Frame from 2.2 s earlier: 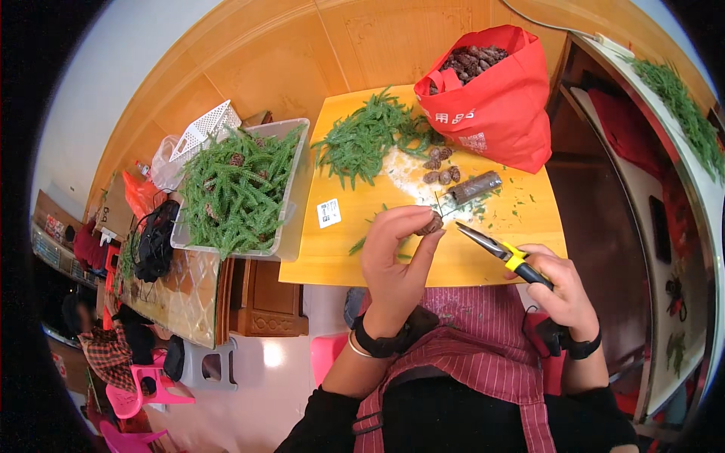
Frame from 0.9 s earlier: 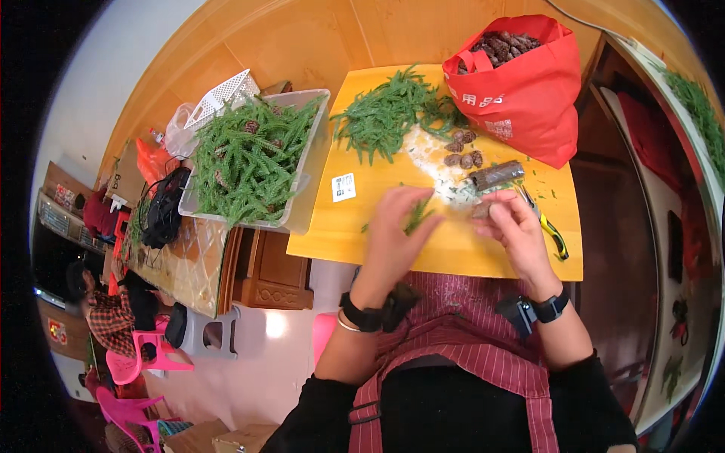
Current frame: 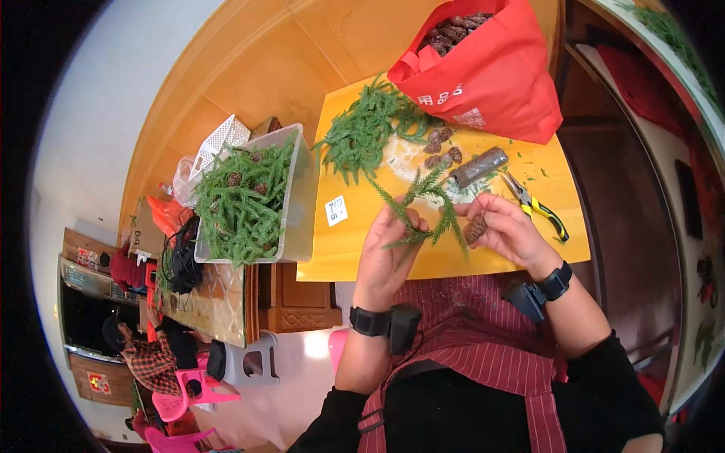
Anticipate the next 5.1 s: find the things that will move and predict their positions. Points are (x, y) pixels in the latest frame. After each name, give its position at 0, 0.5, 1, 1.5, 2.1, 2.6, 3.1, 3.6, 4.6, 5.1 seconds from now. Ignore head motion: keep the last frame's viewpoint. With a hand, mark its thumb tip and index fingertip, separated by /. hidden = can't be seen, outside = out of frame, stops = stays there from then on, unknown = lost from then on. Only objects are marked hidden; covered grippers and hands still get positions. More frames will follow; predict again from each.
small brown pine cone with wire: (475, 229) (478, 238) (494, 248) (508, 238) (498, 198) (471, 209) (461, 203) (463, 184) (450, 177) (451, 183)
green artificial pine sprig: (425, 213) (439, 219) (456, 244) (462, 239) (444, 212) (425, 176) (428, 180) (439, 178) (433, 177) (434, 182)
left hand: (398, 219)/(404, 196) (418, 212)/(424, 182) (452, 222)/(456, 214) (458, 235)/(459, 213) (443, 210)/(440, 193) (421, 191)/(406, 178) (429, 195)/(411, 181) (435, 193)/(427, 177) (430, 180)/(423, 167) (453, 200)/(430, 183)
right hand: (484, 212)/(471, 208) (481, 232)/(468, 235) (491, 247)/(479, 249) (511, 246)/(499, 245) (493, 206)/(487, 205) (470, 230)/(470, 193) (460, 221)/(472, 192) (461, 199)/(476, 164) (468, 185)/(474, 173) (469, 192)/(474, 178)

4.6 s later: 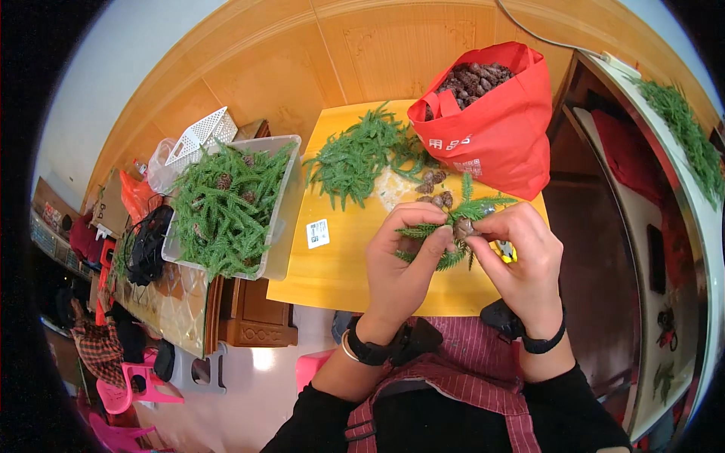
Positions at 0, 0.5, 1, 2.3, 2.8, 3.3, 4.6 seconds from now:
yellow and black needle-nose pliers: (506, 251) (506, 251) (506, 251) (506, 251) (506, 251) (506, 251) (531, 296)
small brown pine cone with wire: (463, 230) (464, 236) (462, 246) hidden hidden hidden (418, 348)
green artificial pine sprig: (451, 229) (452, 234) (452, 235) (461, 274) (459, 273) (450, 237) (431, 345)
left hand: (444, 230)/(439, 217) (462, 252)/(446, 234) (458, 258)/(444, 244) (471, 293)/(467, 278) (470, 293)/(467, 278) (462, 268)/(457, 257) (402, 338)/(415, 312)
right hand: (477, 240)/(487, 231) (477, 246)/(486, 236) (473, 259)/(485, 243) (484, 283)/(482, 268) (483, 280)/(482, 267) (480, 255)/(484, 247) (532, 334)/(539, 319)

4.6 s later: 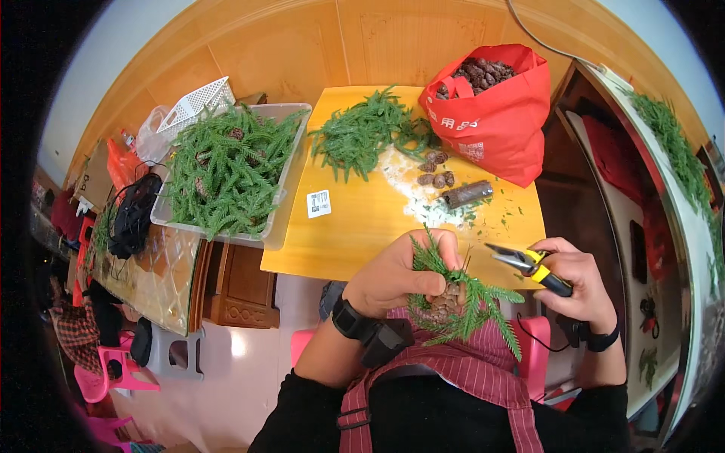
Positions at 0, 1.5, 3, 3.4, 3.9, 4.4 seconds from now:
yellow and black needle-nose pliers: (532, 266) (528, 270) (526, 258) (519, 265) (520, 253) (515, 256)
small brown pine cone with wire: (449, 299) (458, 296) (456, 278) (437, 297) (445, 268) (443, 265)
green artificial pine sprig: (462, 294) (461, 288) (451, 265) (450, 289) (435, 253) (429, 250)
left hand: (437, 285)/(442, 264) (453, 293)/(447, 269) (449, 266)/(442, 248) (436, 279)/(433, 259) (446, 261)/(436, 245) (442, 255)/(432, 241)
right hand: (540, 296)/(545, 283) (538, 286)/(554, 279) (542, 299)/(540, 280) (531, 295)/(534, 276) (535, 275)/(554, 271) (534, 296)/(535, 282)

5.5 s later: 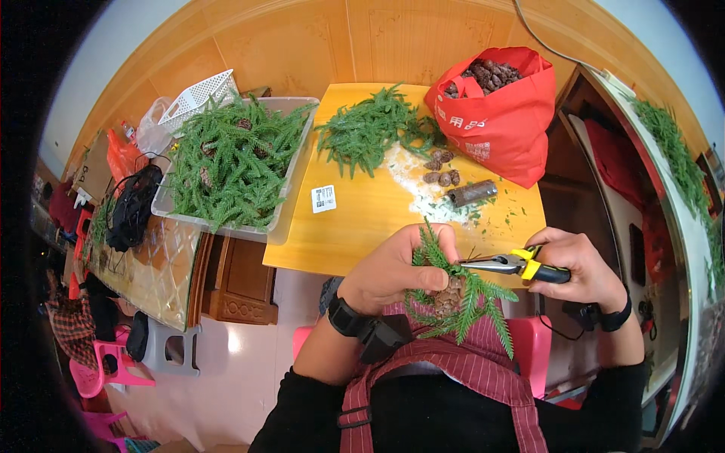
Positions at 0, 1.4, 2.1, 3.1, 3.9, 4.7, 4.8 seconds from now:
small brown pine cone with wire: (449, 297) (459, 282) (459, 267) (456, 298) (460, 286) stops
green artificial pine sprig: (460, 287) (463, 267) (453, 248) (467, 285) (468, 274) stops
left hand: (450, 281)/(443, 260) (454, 274)/(447, 248) (456, 267)/(452, 251) (452, 279)/(450, 255) (454, 273)/(449, 246) (455, 270)/(454, 245) (456, 272)/(455, 246)
right hand: (532, 293)/(543, 277) (539, 295)/(537, 278) (537, 288)/(558, 281) (535, 294)/(545, 285) (539, 293)/(533, 273) (534, 294)/(532, 281) (534, 295)/(534, 284)

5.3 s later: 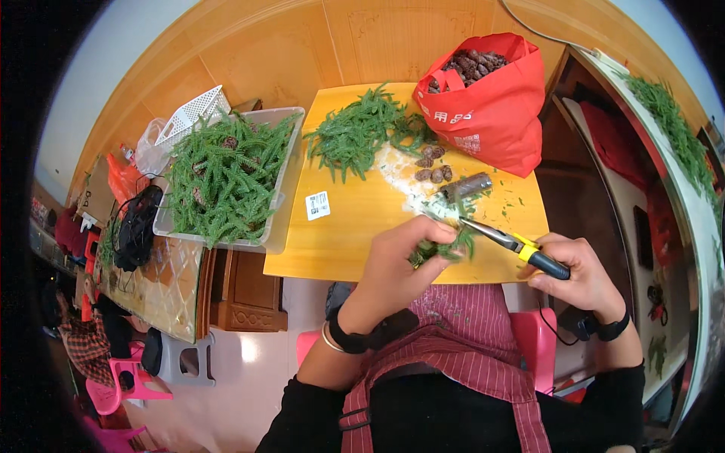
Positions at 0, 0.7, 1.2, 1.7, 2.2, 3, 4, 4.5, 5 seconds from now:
yellow and black needle-nose pliers: (522, 247) (525, 264) (526, 248) (523, 259) (523, 262) (523, 250) (525, 248) (524, 255) (521, 262)
small brown pine cone with wire: (448, 294) (449, 303) (457, 259) (456, 294) (454, 303) (457, 261) (458, 266) (459, 269) (455, 278)
green artificial pine sprig: (446, 242) (463, 290) (446, 249) (462, 279) (464, 290) (446, 250) (445, 248) (445, 254) (449, 260)
left hand: (451, 258)/(446, 241) (447, 291)/(445, 261) (453, 263)/(445, 246) (449, 286)/(438, 258) (450, 293)/(442, 264) (452, 267)/(443, 250) (447, 261)/(443, 248) (451, 272)/(442, 250) (451, 275)/(443, 253)
right hand: (533, 282)/(535, 273) (530, 294)/(537, 284) (536, 284)/(535, 270) (530, 290)/(536, 277) (527, 286)/(540, 277) (532, 279)/(541, 270) (542, 274)/(550, 266) (539, 291)/(534, 276) (534, 290)/(546, 284)

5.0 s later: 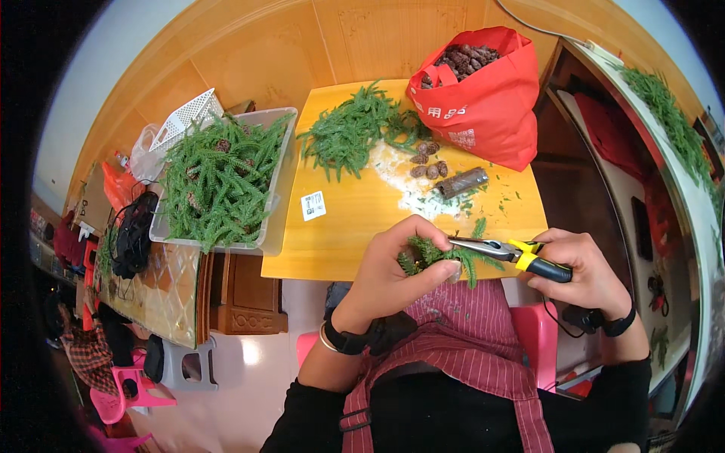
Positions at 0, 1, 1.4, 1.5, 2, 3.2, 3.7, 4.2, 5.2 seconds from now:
yellow and black needle-nose pliers: (520, 256) (523, 257) (525, 260) (527, 264) (529, 283) (524, 250) (530, 252) (526, 255) (534, 252)
green artificial pine sprig: (446, 256) (440, 243) (440, 241) (443, 243) (459, 250) (435, 249) (442, 252) (438, 256) (449, 231)
left hand: (449, 272)/(440, 250) (443, 260)/(441, 246) (442, 260)/(440, 244) (444, 260)/(440, 246) (445, 266)/(451, 257) (442, 263)/(441, 242) (447, 266)/(444, 251) (443, 266)/(441, 255) (438, 254)/(442, 255)
right hand: (534, 284)/(545, 278) (533, 282)/(556, 276) (537, 288)/(553, 278) (539, 294)/(553, 282) (550, 316)/(555, 310) (533, 294)/(545, 261) (531, 292)/(548, 264) (531, 294)/(548, 267) (533, 286)/(550, 261)

